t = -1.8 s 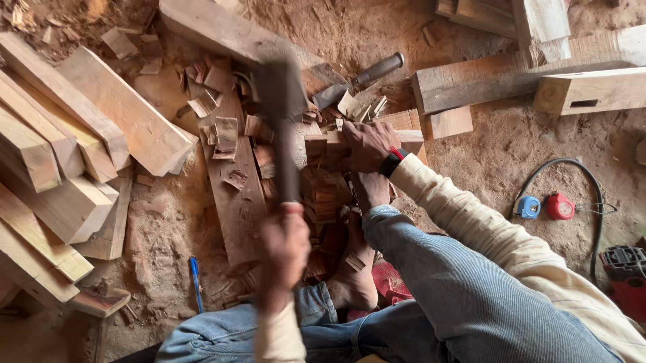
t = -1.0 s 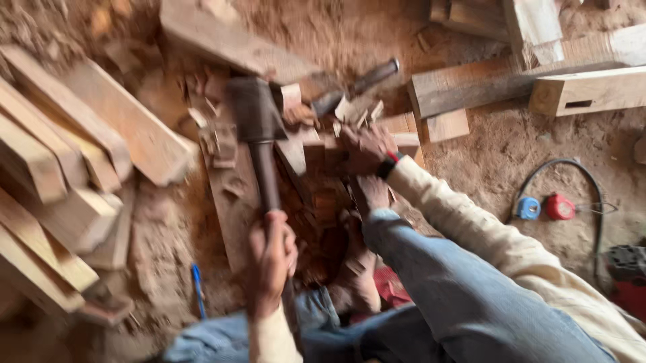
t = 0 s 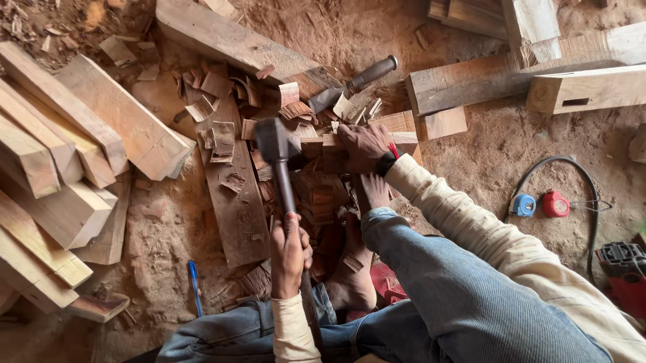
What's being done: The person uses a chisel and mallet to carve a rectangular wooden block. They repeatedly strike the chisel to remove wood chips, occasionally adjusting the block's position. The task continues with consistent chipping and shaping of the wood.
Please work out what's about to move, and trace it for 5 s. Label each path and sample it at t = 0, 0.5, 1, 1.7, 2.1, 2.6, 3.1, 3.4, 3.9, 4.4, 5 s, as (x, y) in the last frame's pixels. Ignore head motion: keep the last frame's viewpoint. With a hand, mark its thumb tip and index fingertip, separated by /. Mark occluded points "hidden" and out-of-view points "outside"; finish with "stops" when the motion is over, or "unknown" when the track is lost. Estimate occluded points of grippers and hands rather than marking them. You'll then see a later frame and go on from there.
iron adze with dark wooden handle: (284, 187) (287, 157) (257, 142) (304, 175) (201, 118) (241, 139) (315, 193) (289, 200) (282, 200) (263, 160) (271, 158)
left hand: (292, 214)/(301, 221) (301, 206)/(311, 221) (277, 216)/(292, 217) (309, 206)/(319, 222) (248, 223)/(263, 214) (264, 221)/(279, 216) (321, 250)/(315, 236) (292, 238)/(304, 242) (289, 237)/(302, 240) (281, 222)/(294, 217) (290, 222)/(300, 221)
right hand: (338, 168)/(344, 134) (339, 164)/(344, 132) (339, 167)/(341, 128) (340, 161)/(342, 135) (337, 164)/(346, 137) (337, 167)/(346, 136) (343, 153)/(342, 129) (341, 148)/(335, 115) (339, 161)/(342, 121) (333, 167)/(338, 131) (336, 166)/(343, 135)

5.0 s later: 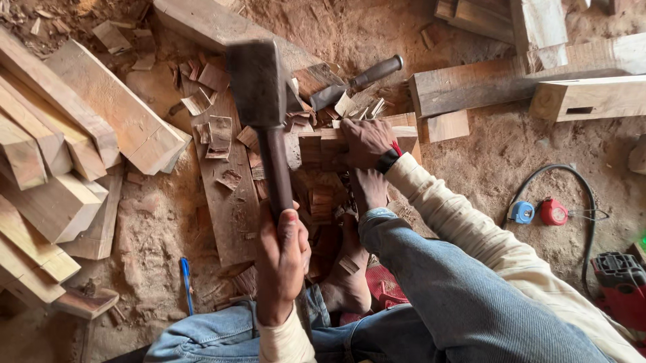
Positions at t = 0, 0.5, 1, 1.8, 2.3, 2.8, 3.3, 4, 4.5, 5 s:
iron adze with dark wooden handle: (273, 151) (255, 131) (236, 130) (298, 161) (264, 137) (257, 131) (260, 134) (278, 151) (288, 192) (261, 206)
rectangular wooden block with stepped end: (357, 145) (362, 146) (358, 147) (361, 142) (362, 145) (359, 142) (359, 142) (360, 143) (359, 132) (362, 126)
left hand: (290, 217)/(300, 217) (276, 217)/(290, 212) (265, 218)/(279, 212) (304, 203)/(315, 213) (280, 213)/(293, 216) (277, 210)/(291, 211) (275, 201)/(291, 205) (289, 203)/(304, 209) (293, 230)/(301, 240) (264, 240)/(282, 243)
right hand: (338, 161)/(346, 128) (338, 161)/(349, 130) (339, 161)/(348, 125) (336, 159)/(349, 127) (338, 160)/(349, 126) (339, 159)/(347, 125) (342, 155)/(349, 126) (337, 160)/(347, 121) (346, 139)/(345, 98) (356, 155)/(336, 102)

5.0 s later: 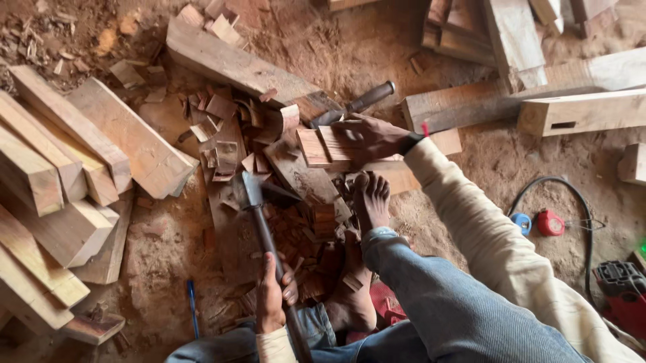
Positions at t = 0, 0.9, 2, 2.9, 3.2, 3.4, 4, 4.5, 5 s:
iron adze with dark wooden handle: (261, 224) (242, 233) (245, 233) (274, 203) (268, 167) (288, 180) (265, 172) (272, 171) (280, 168)
rectangular wooden block with stepped end: (355, 144) (354, 161) (339, 147) (351, 167) stops
left hand: (265, 256)/(282, 260) (246, 263)/(268, 261) (244, 261)/(266, 258) (282, 240)/(290, 238) (280, 229)/(289, 230) (300, 223)/(285, 208) (281, 216)/(287, 220) (286, 219)/(292, 219) (293, 213)/(297, 218)
right hand: (351, 171)/(330, 123) (361, 177)/(327, 141) (316, 138)/(313, 121) (332, 184)/(342, 152) (333, 183)/(339, 148) (334, 182)/(340, 150) (337, 180)/(339, 142) (334, 184)/(340, 144) (334, 183)/(342, 149)

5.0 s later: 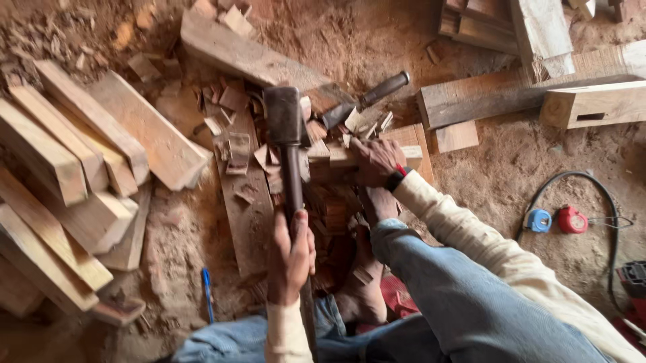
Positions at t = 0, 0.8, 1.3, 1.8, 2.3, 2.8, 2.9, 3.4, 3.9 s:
iron adze with dark wooden handle: (291, 166) (284, 162) (263, 147) (264, 137) (277, 141) (301, 164) (281, 131) (294, 168) (307, 186)
left hand: (303, 211)/(307, 216) (300, 224)/(305, 221) (286, 227)/(294, 221) (286, 225)/(291, 217) (294, 215)/(297, 219) (309, 213)/(314, 219) (296, 221)/(300, 223) (304, 222)/(309, 224) (314, 226)/(316, 233)

